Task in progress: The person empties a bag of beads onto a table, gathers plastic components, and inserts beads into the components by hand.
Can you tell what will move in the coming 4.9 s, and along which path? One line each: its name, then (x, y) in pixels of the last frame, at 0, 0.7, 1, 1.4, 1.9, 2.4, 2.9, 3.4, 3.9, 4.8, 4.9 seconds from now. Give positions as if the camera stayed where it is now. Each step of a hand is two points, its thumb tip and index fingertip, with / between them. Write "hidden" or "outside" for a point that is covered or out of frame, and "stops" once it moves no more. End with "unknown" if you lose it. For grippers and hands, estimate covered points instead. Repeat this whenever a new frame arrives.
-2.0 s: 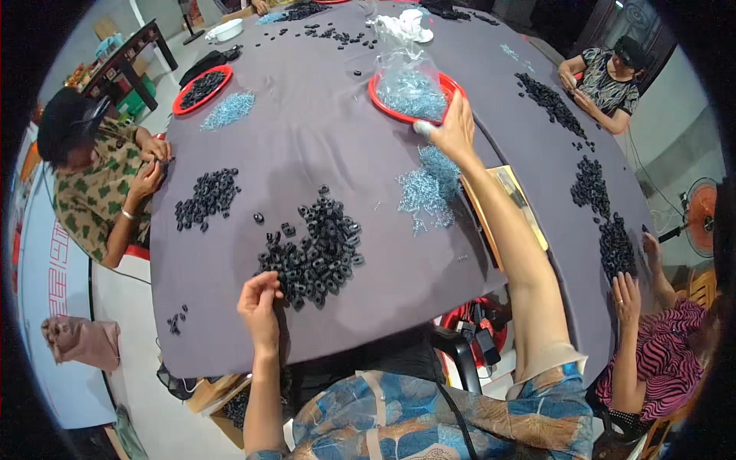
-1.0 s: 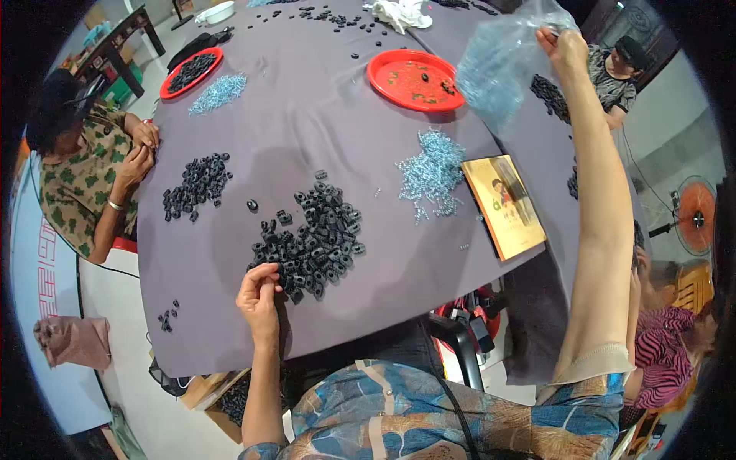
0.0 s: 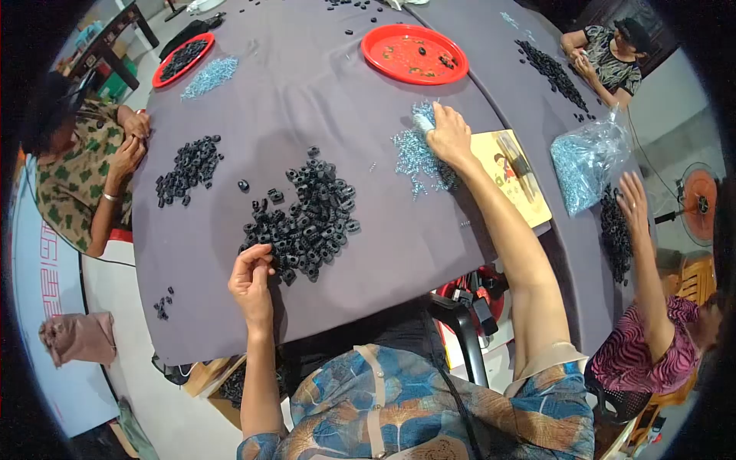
pile of small blue beads: (421, 154) (411, 142) (418, 142) (418, 142) (416, 141) (416, 144) (408, 129) (404, 146) (400, 149) (413, 154) (413, 154)
pile of black plastic components: (304, 217) (304, 217) (304, 217) (304, 217) (304, 217) (304, 217) (304, 217) (304, 217) (304, 217) (291, 230) (291, 230)
right hand: (429, 127)/(436, 104) (429, 119)/(431, 91) (467, 181)/(470, 147) (441, 229)/(470, 196) (430, 180)/(452, 155) (427, 191)/(448, 162) (397, 148)/(417, 119) (398, 122)/(394, 94) (412, 164)/(402, 138) (276, 213)/(280, 174) (280, 214)/(283, 174)

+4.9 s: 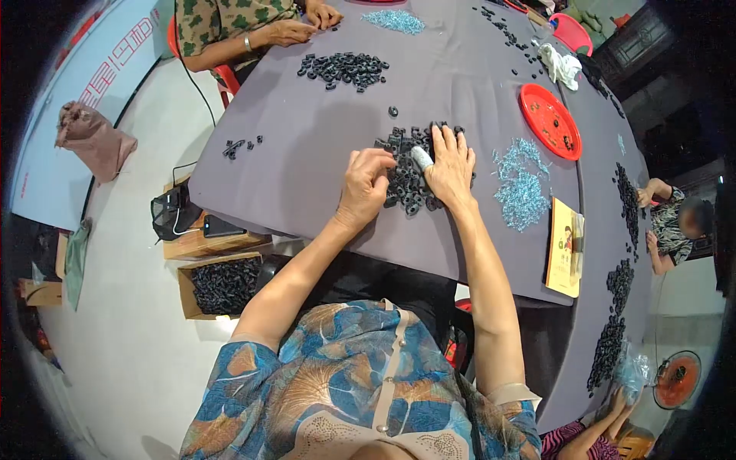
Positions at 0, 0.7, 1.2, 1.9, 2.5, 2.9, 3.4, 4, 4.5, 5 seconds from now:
pile of small blue beads: (521, 185) (521, 185) (521, 185) (521, 185) (521, 185) (534, 189) (513, 192) (512, 193) (512, 198) (534, 185)
pile of black plastic components: (412, 170) (420, 170) (417, 170) (421, 172) (420, 174) (428, 174) stops
left hand: (379, 172)/(390, 164) (398, 175)/(402, 159) (385, 175)/(396, 158) (401, 181)/(400, 160) stops
right hand: (418, 151)/(439, 127) (421, 191)/(430, 163) (408, 173)/(420, 142) (443, 152)/(456, 129) (452, 173)/(463, 150) (490, 168)/(500, 154) (520, 147)/(526, 143) (530, 161)/(533, 157) (510, 154)/(512, 143) (514, 195)/(516, 184)

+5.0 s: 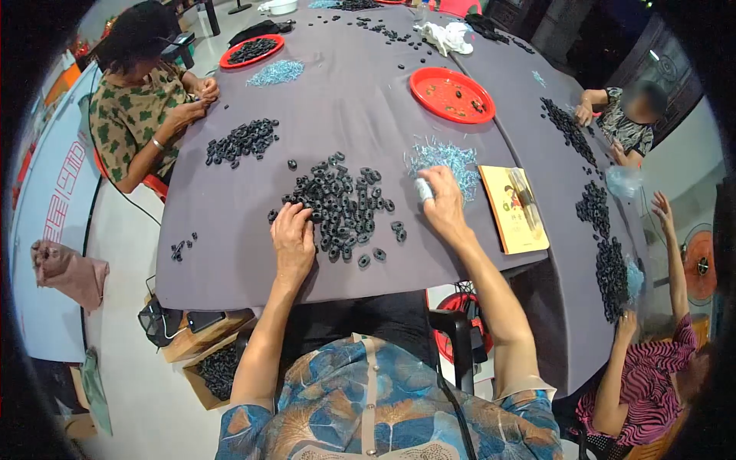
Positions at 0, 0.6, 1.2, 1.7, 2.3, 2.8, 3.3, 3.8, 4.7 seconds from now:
left hand: (309, 224)/(308, 212) (293, 236)/(302, 206) (287, 221)/(289, 203) (268, 218)/(265, 204) (363, 266)/(363, 255) (358, 266)/(359, 258) (359, 263)/(357, 258) stops
right hand: (424, 187)/(422, 176) (428, 217)/(424, 210) (450, 220)/(448, 209) (426, 234)/(422, 223) (425, 232)/(422, 226) (426, 235)/(421, 225) (444, 226)/(441, 215) (442, 225)/(437, 213) (450, 226)/(447, 217)

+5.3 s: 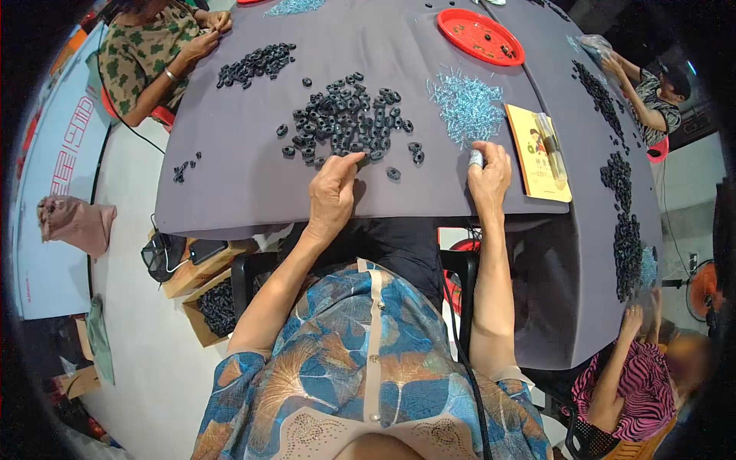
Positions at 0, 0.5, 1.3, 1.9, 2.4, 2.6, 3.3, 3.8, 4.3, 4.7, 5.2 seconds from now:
small black plastic component: hidden hidden (362, 163) (351, 155) (359, 158) (358, 158) (365, 172) (341, 172) (285, 155) stops
tiny blue bead: hidden hidden hidden hidden (390, 162) (371, 168) (367, 177) hidden hidden hidden hidden
left hand: (352, 170)/(360, 156) (367, 177)/(368, 168) (358, 170)/(359, 158) (349, 165)/(348, 150) (359, 172)/(356, 153) (354, 165)/(354, 152) (360, 173)/(364, 167) (332, 172)/(336, 168) (274, 158)/(277, 153) stops
right hand: (479, 158)/(475, 148) (472, 156)/(475, 150) (471, 153)/(475, 147) (472, 152)/(476, 145) (405, 171)/(398, 158) (390, 181)/(380, 166) (377, 188)/(374, 176) (367, 191)/(371, 182) (347, 175)/(324, 159) (339, 167)/(319, 156) (314, 157)/(305, 156)

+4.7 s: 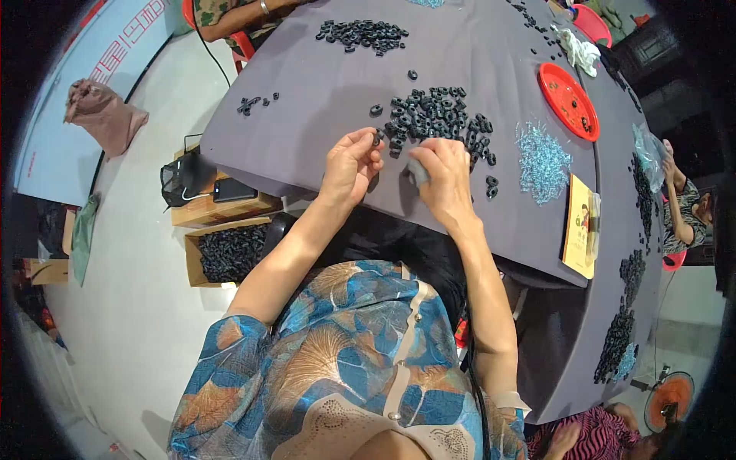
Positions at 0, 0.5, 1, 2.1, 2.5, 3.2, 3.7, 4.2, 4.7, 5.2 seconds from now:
small black plastic component: (376, 138) (378, 139) (393, 144) (434, 181) (436, 185) (433, 182) (435, 187) (433, 181) stops
left hand: (367, 134)/(370, 131) (367, 135)/(372, 132) (384, 143)/(387, 139) (430, 182)/(432, 177) (432, 187)/(435, 181) (428, 183)/(432, 177) (430, 187)/(435, 183) (427, 179)/(430, 175) stops
right hand: (429, 173)/(417, 156) (407, 152)/(397, 148) (435, 172)/(422, 157) (441, 203)/(441, 188) (438, 205)/(440, 189) (442, 209)/(443, 187) (441, 210)/(441, 189) (441, 200)/(444, 182) (439, 201)/(443, 184) (440, 195)/(444, 182)

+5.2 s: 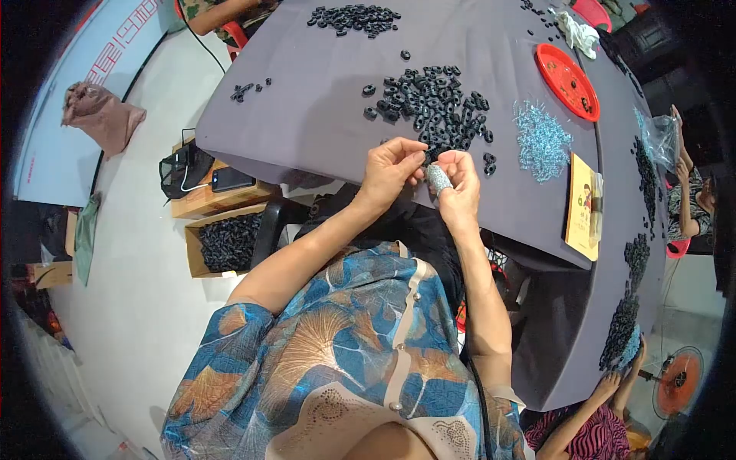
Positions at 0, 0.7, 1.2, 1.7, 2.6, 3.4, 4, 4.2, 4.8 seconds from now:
right hand: (435, 171)/(439, 158) (432, 170)/(437, 160) (434, 172)/(435, 160) (433, 171)/(433, 161) (439, 180)/(436, 165) (434, 173)/(425, 179) (433, 179)/(428, 173) stops

